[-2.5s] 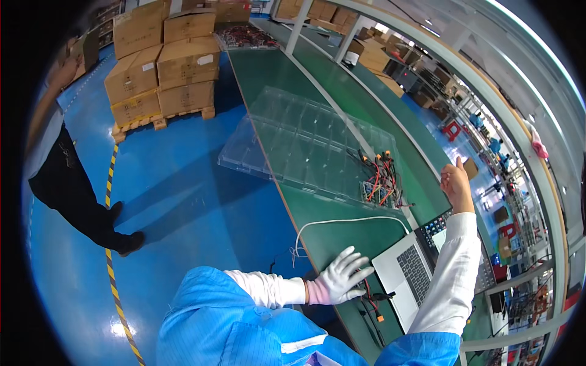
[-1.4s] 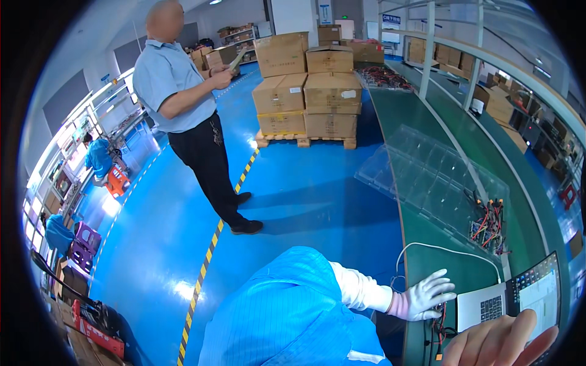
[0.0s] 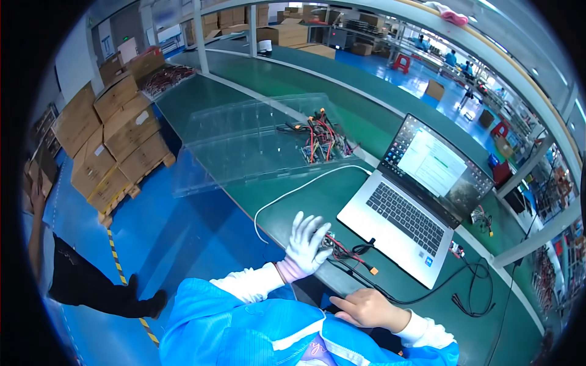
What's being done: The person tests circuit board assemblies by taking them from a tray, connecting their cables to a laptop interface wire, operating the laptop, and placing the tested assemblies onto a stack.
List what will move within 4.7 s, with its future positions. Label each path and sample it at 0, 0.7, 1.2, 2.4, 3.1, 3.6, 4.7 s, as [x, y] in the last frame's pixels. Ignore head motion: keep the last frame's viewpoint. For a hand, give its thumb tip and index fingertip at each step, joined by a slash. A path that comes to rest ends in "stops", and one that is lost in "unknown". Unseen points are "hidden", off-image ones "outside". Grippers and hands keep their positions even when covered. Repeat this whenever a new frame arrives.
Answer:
left hand: [333, 250]/[328, 223] [332, 251]/[326, 224] [335, 254]/[328, 226] [332, 255]/[328, 229] [318, 246]/[313, 220] unknown
right hand: [337, 314]/[334, 301] [374, 299]/[380, 285] [424, 310]/[436, 299] [429, 306]/[442, 296] [409, 182]/[425, 142] [381, 282]/[382, 273] [447, 250]/[442, 248]

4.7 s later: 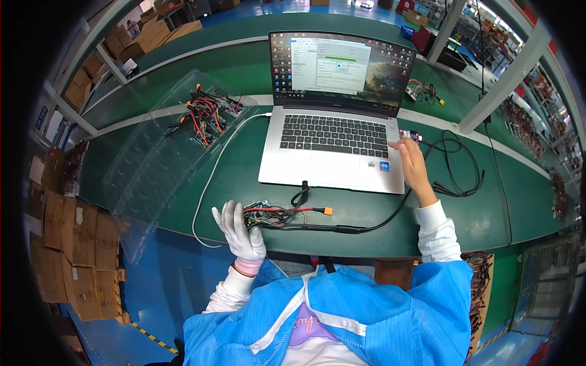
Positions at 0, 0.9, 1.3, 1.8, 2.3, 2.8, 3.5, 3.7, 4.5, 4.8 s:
circuit board assembly with red and black wires: [269, 215] [269, 215] [269, 215] [269, 215] [269, 215] [272, 217] [257, 208] [277, 214] [298, 224] [323, 224]
black interface cable: [403, 203] [403, 203] [403, 203] [403, 203] [412, 181] [412, 190] [426, 181] [422, 188] stops
left hand: [257, 228]/[239, 203] [260, 229]/[241, 204] [259, 228]/[240, 203] [257, 229]/[237, 204] [327, 237]/[321, 205] [360, 235]/[350, 226] [326, 226]/[328, 194] [266, 207]/[243, 167] [281, 243]/[283, 229] [304, 257]/[310, 246]
right hand: [400, 145]/[394, 145] [392, 140]/[390, 143] [392, 138]/[390, 141] [380, 159]/[379, 152] [356, 233]/[355, 220] [372, 227]/[370, 222] [387, 217]/[388, 204] [359, 247]/[362, 219] [299, 217]/[296, 215] [311, 225]/[312, 217]

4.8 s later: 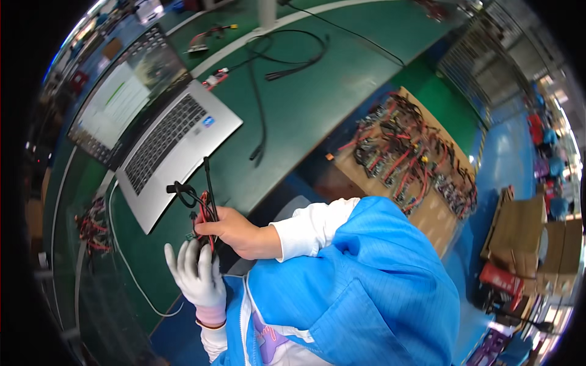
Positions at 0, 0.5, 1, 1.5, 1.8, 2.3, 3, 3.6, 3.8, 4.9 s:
circuit board assembly with red and black wires: [205, 216] [404, 156] [438, 202] [424, 210] hidden hidden hidden hidden hidden hidden
circuit board assembly with red and black wires: [95, 248] [95, 248] [95, 248] [95, 248] [95, 248] [95, 248] [99, 241] [75, 261] [123, 261] [174, 249]
left hand: [215, 256]/[206, 244] [254, 230]/[235, 203] [246, 223]/[231, 198] [248, 219]/[233, 195] [236, 226]/[215, 200] [113, 271]/[94, 264] [97, 237]/[99, 245] [73, 271]/[72, 262] [114, 272]/[112, 255] [204, 203]/[182, 183]
right hand: [196, 227]/[193, 220] [421, 142]/[415, 127] [446, 190]/[443, 189] [434, 194]/[432, 197] [435, 157]/[446, 149] [235, 192]/[221, 201] [200, 205]/[186, 212] [194, 214]/[181, 213] [160, 208]/[149, 213] [195, 189]/[191, 197]

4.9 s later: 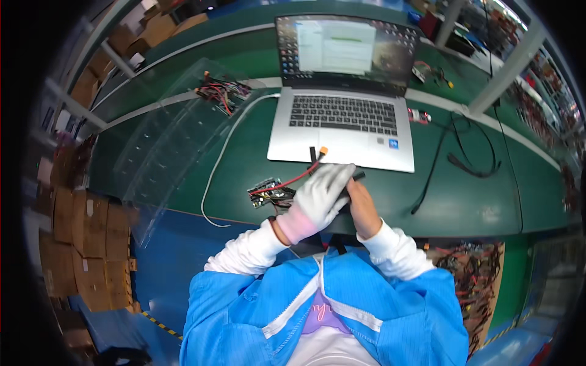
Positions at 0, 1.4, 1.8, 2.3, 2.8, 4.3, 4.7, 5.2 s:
black interface cable: [434, 165] [426, 168] [426, 170] [425, 174] stops
left hand: [348, 197]/[350, 168] [347, 212]/[347, 197] [347, 214]/[345, 201] [344, 221]/[345, 207] [343, 224]/[343, 209] [346, 224]/[348, 210] stops
right hand: [347, 178]/[333, 176] [374, 211]/[369, 205] [374, 215]/[370, 212] [373, 223]/[369, 221] [371, 224]/[367, 222] [371, 227]/[366, 226] stops

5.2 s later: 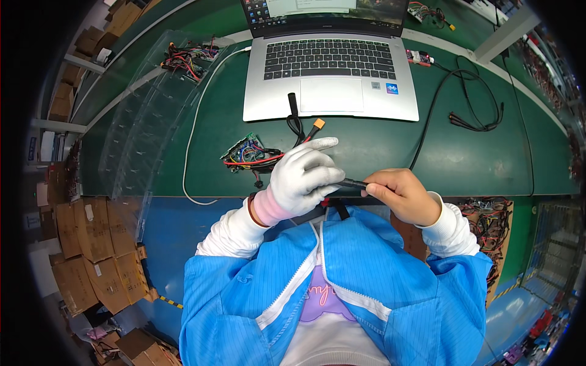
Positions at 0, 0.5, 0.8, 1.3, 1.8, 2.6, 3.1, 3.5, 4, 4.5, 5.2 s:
circuit board assembly with red and black wires: [258, 157] [260, 158] [262, 162] [256, 160] [256, 161] [247, 162] [250, 158] stops
black interface cable: [427, 123] [428, 123] [427, 122] [426, 122] [425, 120] [431, 92] stops
left hand: [338, 190]/[338, 175] [338, 189]/[344, 178] [339, 190]/[346, 177] [340, 192]/[341, 174] [345, 185]/[341, 178] [334, 168]/[330, 141] [266, 173]/[249, 152] [250, 173]/[224, 158] [249, 167]/[223, 155] [251, 167]/[226, 155] [249, 165]/[224, 151]
right hand: [367, 189]/[364, 192] [367, 190]/[366, 192] [366, 191]/[365, 193] [364, 189]/[361, 186] [365, 189]/[363, 183] [383, 150]/[380, 143] [371, 134]/[367, 132] [362, 136]/[359, 131] [364, 109]/[365, 99] [347, 117]/[345, 94] [395, 97]/[394, 96]

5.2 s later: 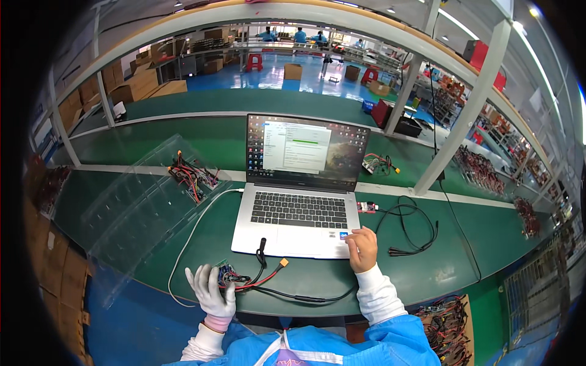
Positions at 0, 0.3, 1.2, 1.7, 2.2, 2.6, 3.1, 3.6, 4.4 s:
right hand: [346, 241]/[345, 240] [339, 244]/[338, 246] [345, 242]/[342, 246] [337, 244]/[338, 246] [337, 245]/[338, 247] [338, 247]/[337, 245] [313, 256]/[313, 238] [320, 247]/[318, 239] [332, 243]/[333, 243]

